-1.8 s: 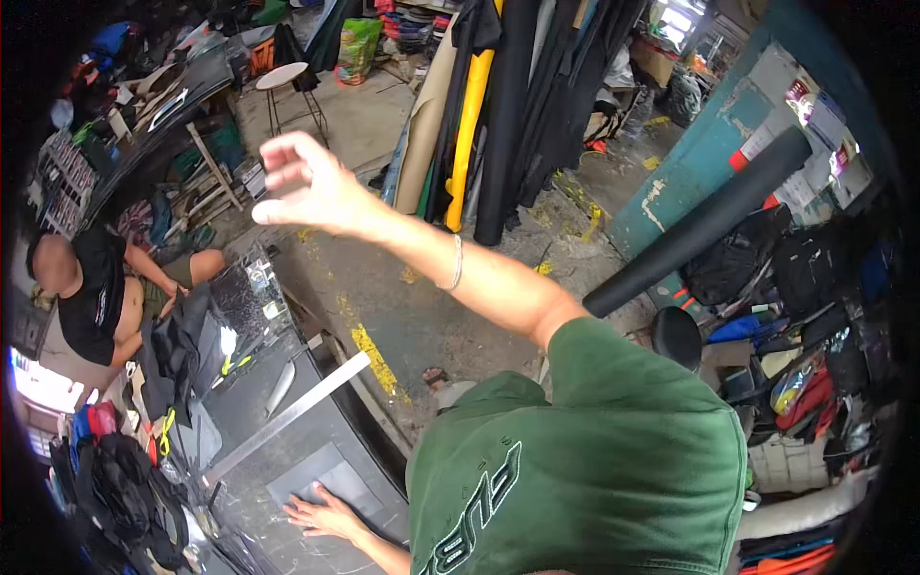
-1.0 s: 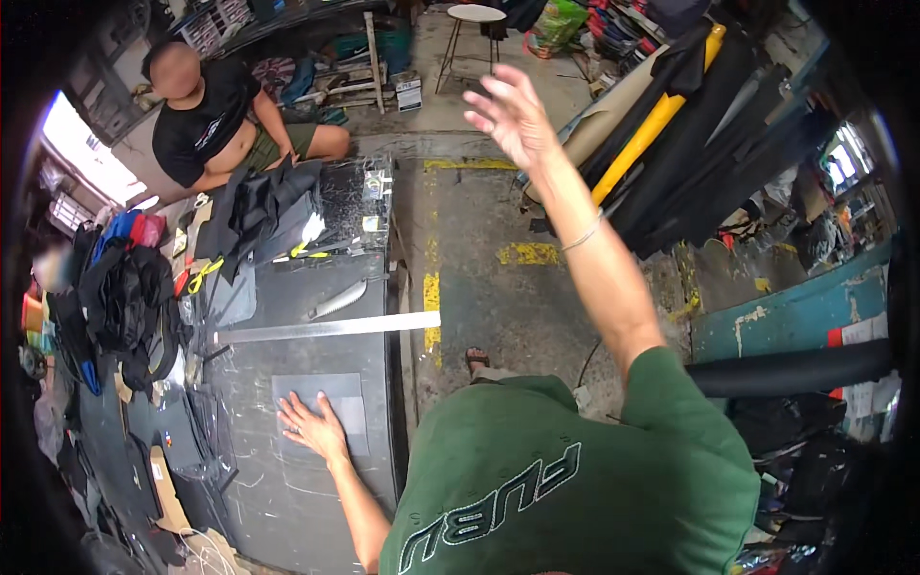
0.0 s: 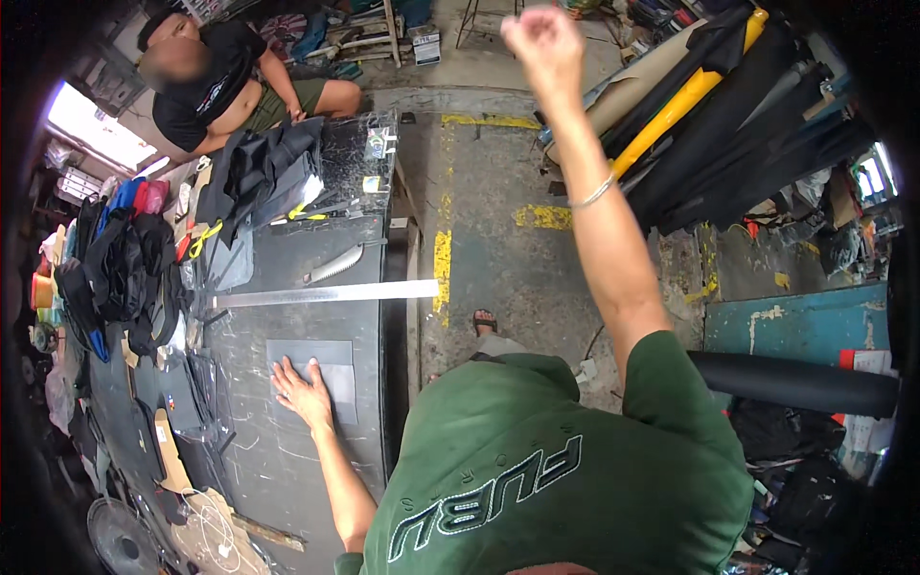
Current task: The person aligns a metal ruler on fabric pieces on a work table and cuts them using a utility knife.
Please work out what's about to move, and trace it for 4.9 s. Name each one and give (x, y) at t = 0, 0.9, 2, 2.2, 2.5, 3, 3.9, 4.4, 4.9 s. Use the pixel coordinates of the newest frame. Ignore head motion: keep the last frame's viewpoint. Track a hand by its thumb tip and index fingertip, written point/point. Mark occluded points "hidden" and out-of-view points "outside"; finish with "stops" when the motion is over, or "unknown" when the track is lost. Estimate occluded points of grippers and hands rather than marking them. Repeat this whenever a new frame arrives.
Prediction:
left hand: (316, 362)/(286, 359) (314, 371)/(284, 365) (330, 351)/(298, 350) stops
right hand: (503, 26)/(522, 20) (454, 117)/(441, 125) (315, 331)/(304, 315) (321, 333)/(312, 320) (323, 335)/(317, 321) (322, 333)/(315, 321) (323, 347)/(313, 331) stops

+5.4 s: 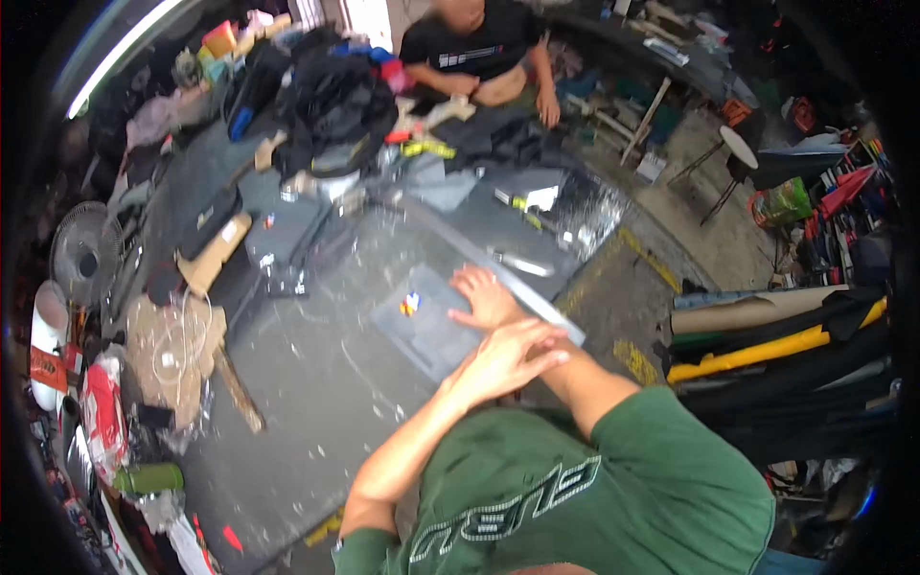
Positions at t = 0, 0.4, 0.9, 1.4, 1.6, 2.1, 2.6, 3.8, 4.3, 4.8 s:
silver utility knife: (522, 263) (522, 263) (522, 263) (522, 263) (522, 263) (523, 264) (562, 284) (557, 308) (575, 300) (571, 321)
gray fabric piece with colorful logo: (431, 319) (431, 319) (431, 319) (431, 319) (431, 319) (431, 319) (431, 319) (456, 325) (472, 325) (498, 267)
left hand: (567, 360)/(568, 334) (540, 317)/(541, 321) (545, 314)/(535, 320) (461, 312)/(444, 306) (429, 356)/(400, 334) (427, 367)/(385, 346) (427, 370)/(382, 348) (436, 354)/(419, 333) (473, 369)/(438, 347) (472, 323)/(440, 300)
right hand: (456, 316)/(457, 281) (458, 317)/(459, 280) (459, 320)/(458, 282) (462, 310)/(461, 275) (467, 298)/(463, 274) (532, 280)/(536, 254) (563, 299)/(566, 290) (553, 313)/(561, 315) (567, 304)/(579, 311) (562, 322)/(565, 329)

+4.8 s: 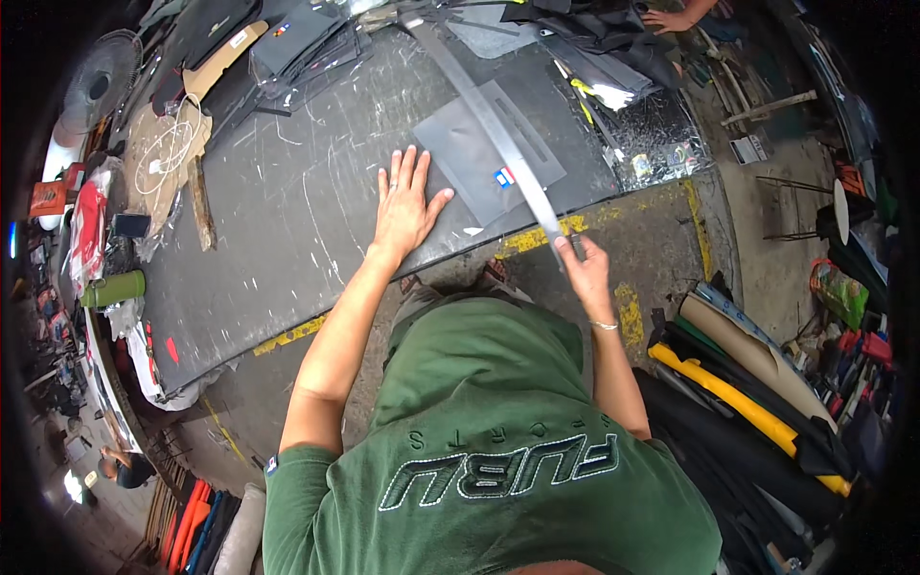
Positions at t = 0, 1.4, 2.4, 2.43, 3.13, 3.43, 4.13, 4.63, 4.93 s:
long metal ruler: (499, 137) (476, 186) (472, 174) (472, 175) (471, 174) (475, 174) (474, 165) (471, 181) (466, 177)
silver utility knife: (574, 243) (541, 296) (527, 262) (528, 263) (526, 254) (527, 249) (529, 243) stops
left hand: (455, 193)/(428, 153) (464, 193)/(432, 143) (461, 170)/(441, 130) (461, 171)/(441, 129) (460, 170)/(440, 127) (462, 170)/(440, 125) (466, 171)/(438, 124) (470, 184)/(437, 131) (473, 178)/(439, 127)
right hand: (563, 239)/(564, 248) (529, 295)/(534, 299) (511, 263)/(518, 268) (511, 262)/(519, 267) (511, 252)/(517, 253) (513, 247)/(515, 255) (513, 240)/(521, 251) (514, 244)/(523, 245) (520, 240)/(536, 246)

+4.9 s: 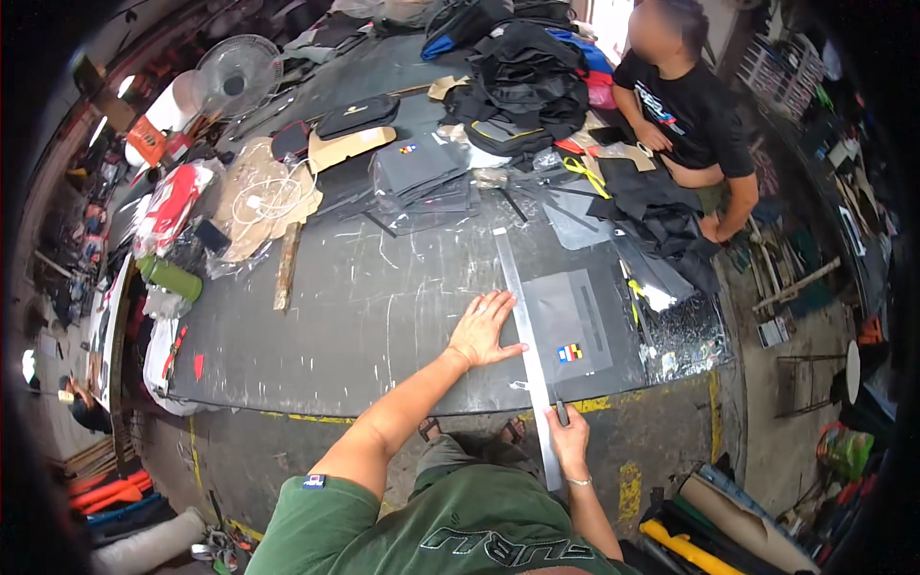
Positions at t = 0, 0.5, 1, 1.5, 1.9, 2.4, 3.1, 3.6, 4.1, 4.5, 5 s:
silver utility knife: (561, 410) (566, 397) (577, 343) (587, 348) stops
right hand: (552, 409)/(564, 417) (559, 407)/(579, 397) (576, 356)/(591, 336) outside unknown

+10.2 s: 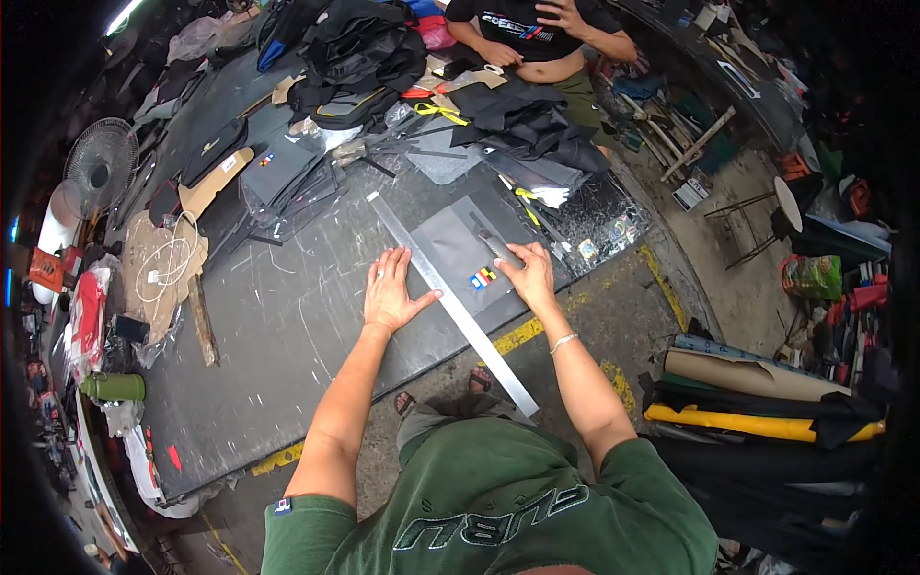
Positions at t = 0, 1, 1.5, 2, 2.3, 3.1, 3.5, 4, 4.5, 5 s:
silver utility knife: (502, 250) (499, 247) (506, 247) (519, 237) (534, 285) (514, 368) (511, 353) (499, 260) (498, 266) hidden
right hand: (502, 264)/(513, 246) (503, 262)/(514, 244) (508, 259)/(519, 243) (517, 248)/(525, 237) (523, 288)/(526, 285) (505, 370)/(511, 372) (498, 355)/(508, 354) (507, 276)/(516, 256) (495, 271)/(509, 255) (485, 265)/(502, 248)

